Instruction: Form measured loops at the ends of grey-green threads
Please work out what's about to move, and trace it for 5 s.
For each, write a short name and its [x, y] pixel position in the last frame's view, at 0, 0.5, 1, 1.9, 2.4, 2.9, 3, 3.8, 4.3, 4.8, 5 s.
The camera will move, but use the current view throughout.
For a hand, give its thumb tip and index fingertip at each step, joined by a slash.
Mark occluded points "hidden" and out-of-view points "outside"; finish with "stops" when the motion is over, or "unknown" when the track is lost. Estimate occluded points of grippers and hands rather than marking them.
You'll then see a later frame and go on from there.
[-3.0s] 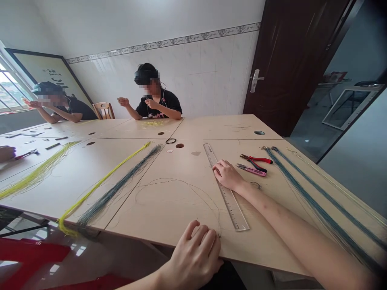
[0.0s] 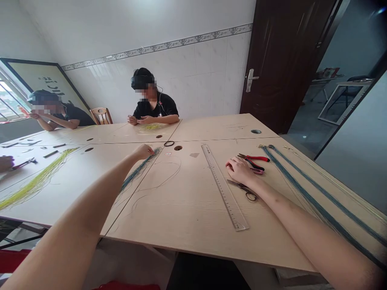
clear plastic ruler: [224, 187] [224, 187] [224, 187] [224, 187] [224, 187] [224, 187] [224, 187] [224, 187] [224, 187] [223, 186] [222, 201]
thin grey-green thread: hidden hidden hidden [173, 187] [175, 187] [174, 188] [174, 188] [176, 188] [177, 187] [191, 189] [186, 194]
left hand: [156, 153]/[154, 153] [136, 102]/[135, 103] unknown
right hand: [225, 166]/[226, 164] [225, 166]/[226, 164] [224, 164]/[225, 162] [222, 183]/[219, 183] [223, 184]/[221, 187] [223, 182]/[223, 186] [223, 183]/[223, 186] [225, 181]/[226, 185] [228, 178]/[226, 181] [225, 190]/[222, 193] [222, 204]/[221, 209]

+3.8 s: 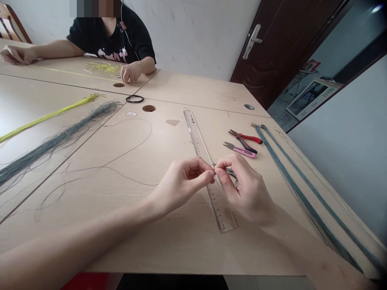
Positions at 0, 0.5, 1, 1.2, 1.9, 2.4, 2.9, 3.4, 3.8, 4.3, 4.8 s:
clear plastic ruler: [209, 171] [209, 171] [208, 171] [205, 192] [202, 207] [198, 224] [238, 69] [317, 58] [299, 148] [294, 178] [309, 168]
thin grey-green thread: [130, 179] [132, 179] [160, 182] [151, 185] [146, 189] [140, 182] [134, 183] [117, 187] [118, 180] stops
left hand: [215, 173]/[214, 182] [220, 174]/[222, 182] [176, 127]/[178, 132] [156, 118]/[156, 120] [167, 123]/[166, 126] [99, 90]/[103, 103] [120, 100]/[115, 108] [199, 151]/[201, 159] [201, 155]/[204, 166] [195, 150]/[197, 157] [207, 167]/[208, 179]
right hand: [219, 170]/[219, 176] [226, 167]/[220, 171] [212, 179]/[206, 181] [207, 200]/[203, 204] unknown

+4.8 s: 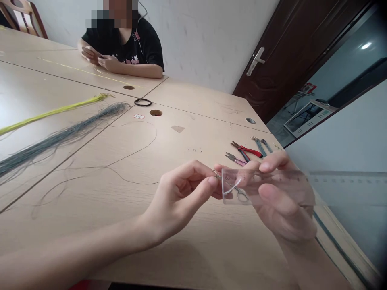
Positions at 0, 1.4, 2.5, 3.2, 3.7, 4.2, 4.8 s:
clear plastic ruler: [317, 189] [306, 195] [304, 196] [275, 121] [212, 173] stops
left hand: [217, 177]/[218, 190] [217, 181]/[226, 189] [219, 186]/[227, 192] [196, 150]/[198, 159] [199, 153]/[200, 162] [216, 178]/[213, 188] [220, 177]/[217, 188]
right hand: [261, 186]/[274, 176] [254, 191]/[272, 186] [257, 192]/[274, 186] [228, 170]/[226, 182] [208, 187]/[216, 202] [224, 169]/[216, 169] [235, 175]/[227, 176]

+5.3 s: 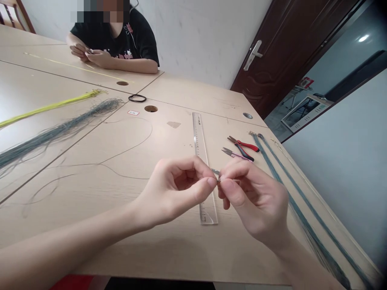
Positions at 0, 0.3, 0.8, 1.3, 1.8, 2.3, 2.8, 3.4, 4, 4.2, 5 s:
left hand: [218, 179]/[215, 190] [217, 180]/[214, 192] [216, 187]/[213, 200] [218, 192]/[217, 203] [218, 193]/[217, 204] [219, 193]/[217, 204] [220, 195]/[215, 206] [219, 195]/[213, 208] [216, 197]/[211, 207] stops
right hand: [222, 180]/[224, 191] [225, 182]/[224, 190] [225, 178]/[228, 196] [224, 188]/[234, 205] [222, 187]/[233, 205] [223, 188]/[234, 206] [223, 189]/[234, 207] [224, 189]/[234, 208] [227, 189]/[231, 205] stops

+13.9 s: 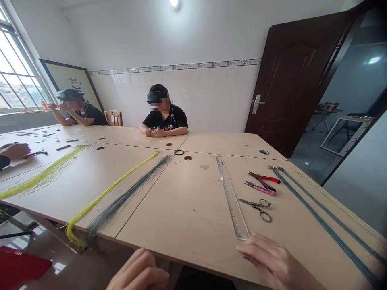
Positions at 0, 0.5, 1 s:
thin grey-green thread: hidden [200, 242] [208, 240]
right hand: [252, 253]/[238, 256] [289, 234]/[271, 230] [288, 222]/[275, 219]

